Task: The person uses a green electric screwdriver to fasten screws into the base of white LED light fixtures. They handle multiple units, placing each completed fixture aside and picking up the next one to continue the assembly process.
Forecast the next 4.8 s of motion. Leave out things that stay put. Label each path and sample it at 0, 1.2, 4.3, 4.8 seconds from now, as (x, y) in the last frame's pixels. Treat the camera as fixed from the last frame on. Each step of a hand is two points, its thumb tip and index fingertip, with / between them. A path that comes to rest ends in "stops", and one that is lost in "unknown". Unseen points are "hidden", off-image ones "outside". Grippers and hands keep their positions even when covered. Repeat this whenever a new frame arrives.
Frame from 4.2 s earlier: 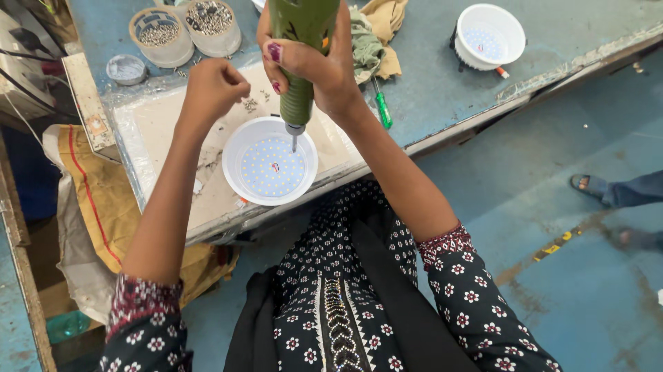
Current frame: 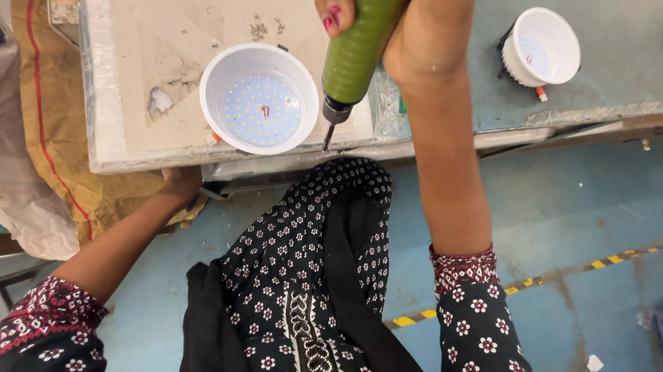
green electric screwdriver: hidden (361, 35) hidden (331, 2)
left hand: (198, 164)/(194, 145) (159, 222)/(140, 216) (217, 81)/(214, 97) (229, 78)/(217, 99)

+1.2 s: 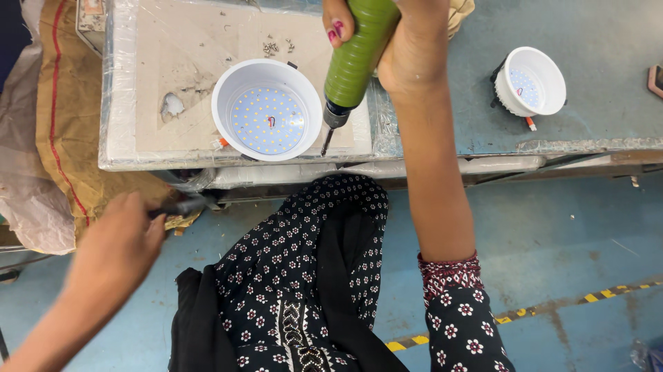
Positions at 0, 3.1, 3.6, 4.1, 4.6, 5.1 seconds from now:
green electric screwdriver: (359, 52) hidden (335, 25) (311, 8) (311, 6) outside
left hand: (164, 220)/(146, 213) (228, 93)/(224, 108) (240, 91)/(227, 109) (240, 87)/(229, 107) (243, 90)/(232, 108) (252, 54)/(245, 59)

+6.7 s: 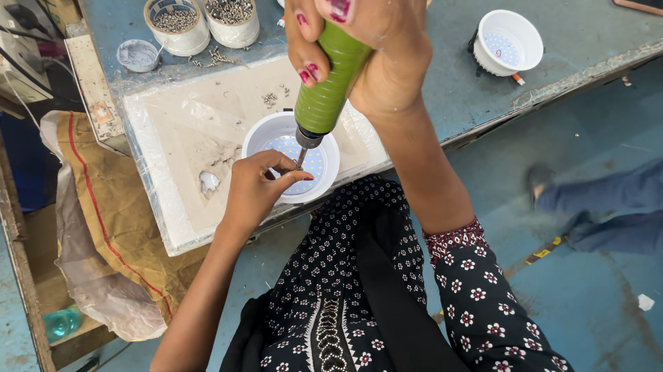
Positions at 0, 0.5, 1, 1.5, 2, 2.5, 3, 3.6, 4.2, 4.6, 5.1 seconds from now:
green electric screwdriver: (336, 60) (332, 63) (344, 65) (354, 72) (343, 81) (349, 100) (348, 91) (348, 77) (393, 26) (386, 44) (412, 55)
small metal screw: (296, 170) (296, 167) (295, 168) (266, 169) (260, 184) (253, 188) (255, 190) hidden hidden hidden hidden
left hand: (308, 177)/(294, 175) (301, 174)/(296, 170) (301, 174)/(297, 170) (263, 147)/(259, 159) (259, 148)/(257, 162) (259, 146)/(257, 162) (261, 143)/(260, 160) (258, 141)/(253, 157) (279, 90)/(280, 87) (271, 77)/(273, 67) (320, 150)/(316, 146)
right hand: (376, 5)/(327, 24) (370, 15)/(339, 31) (385, 9)/(352, 29) (373, 52)/(349, 61) (343, 79)/(322, 48) (333, 108)/(329, 61) (325, 108)/(322, 63) (352, 88)/(320, 69) (420, 17)/(379, 36) (414, 27)/(381, 53) (472, 8)/(422, 33)

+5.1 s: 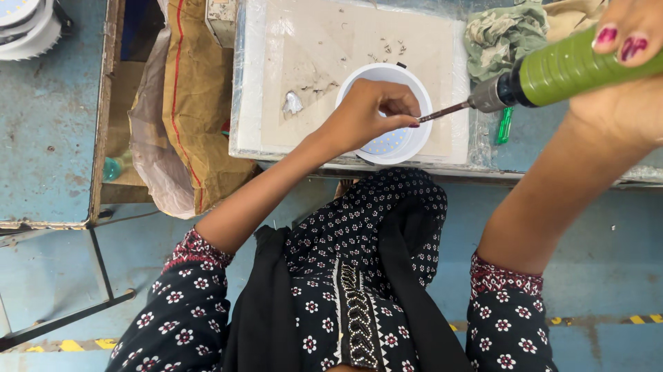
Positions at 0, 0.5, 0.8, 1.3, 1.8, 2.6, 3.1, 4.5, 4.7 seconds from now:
green electric screwdriver: (590, 60) (579, 61) (583, 60) (584, 71) (557, 90) (544, 112) (544, 94) (514, 82) (509, 83)
small metal screw: (417, 121) (418, 122) (416, 123) (412, 127) (394, 137) (387, 137) (384, 141) hidden hidden
left hand: (416, 121)/(413, 115) (411, 127)/(414, 94) (411, 129)/(414, 92) (403, 123)/(397, 65) (362, 81)/(350, 91) (356, 82)/(343, 94) stops
right hand: outside/(616, 40) outside/(612, 30) outside/(611, 28) outside/(615, 28) (568, 99)/(551, 59) (523, 106)/(547, 65) (516, 97)/(538, 60) (608, 126)/(517, 31) (534, 107)/(523, 37)

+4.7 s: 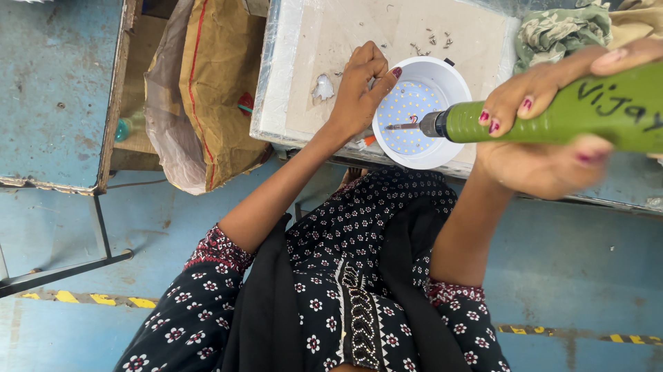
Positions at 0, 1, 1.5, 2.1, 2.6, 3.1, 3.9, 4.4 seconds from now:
green electric screwdriver: (580, 112) (558, 101) (564, 94) (579, 109) (582, 112) (589, 74) (617, 45) outside
left hand: (397, 76)/(376, 87) (398, 75)/(379, 86) (397, 72)/(380, 84) (399, 72)/(379, 83) (398, 70)/(378, 82) (401, 74)/(379, 87) (403, 128)/(405, 115) (397, 35)/(395, 24)
right hand: (606, 143)/(606, 65) (628, 148)/(535, 61) (633, 146)/(557, 64) (650, 171)/(573, 65) (652, 171)/(574, 73) outside/(596, 36) outside/(629, 30) outside

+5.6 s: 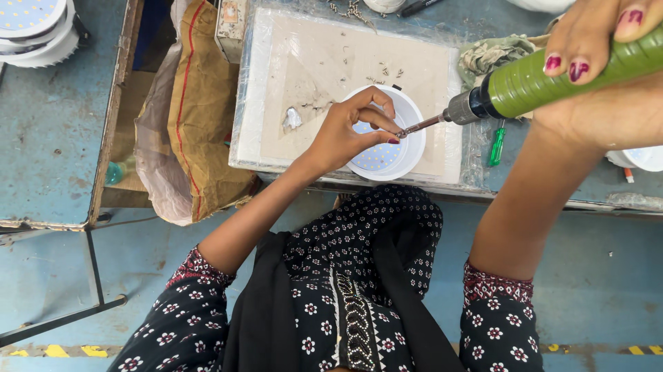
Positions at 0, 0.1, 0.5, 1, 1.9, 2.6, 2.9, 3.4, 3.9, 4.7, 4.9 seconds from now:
green electric screwdriver: (590, 67) (589, 68) (554, 74) (488, 63) (462, 104) (544, 50) (531, 48) (523, 66) (539, 30) (494, 7) (490, 10)
small metal screw: (402, 133) (401, 134) (388, 136) (348, 145) (343, 144) hidden hidden hidden hidden hidden hidden
left hand: (393, 140)/(386, 116) (394, 141)/(385, 116) (386, 139)/(376, 111) (353, 107)/(345, 118) (349, 104)/(338, 124) (351, 108)/(336, 122) (349, 107)/(336, 120) (349, 104)/(337, 116) stops
right hand: outside/(620, 46) outside/(617, 50) outside/(584, 54) (561, 78)/(477, 38) (406, 107)/(450, 69) (511, 40)/(535, 22) (501, 39)/(526, 20) (488, 67)/(508, 37) (491, 41)/(518, 7) (452, 19)/outside (455, 20)/outside

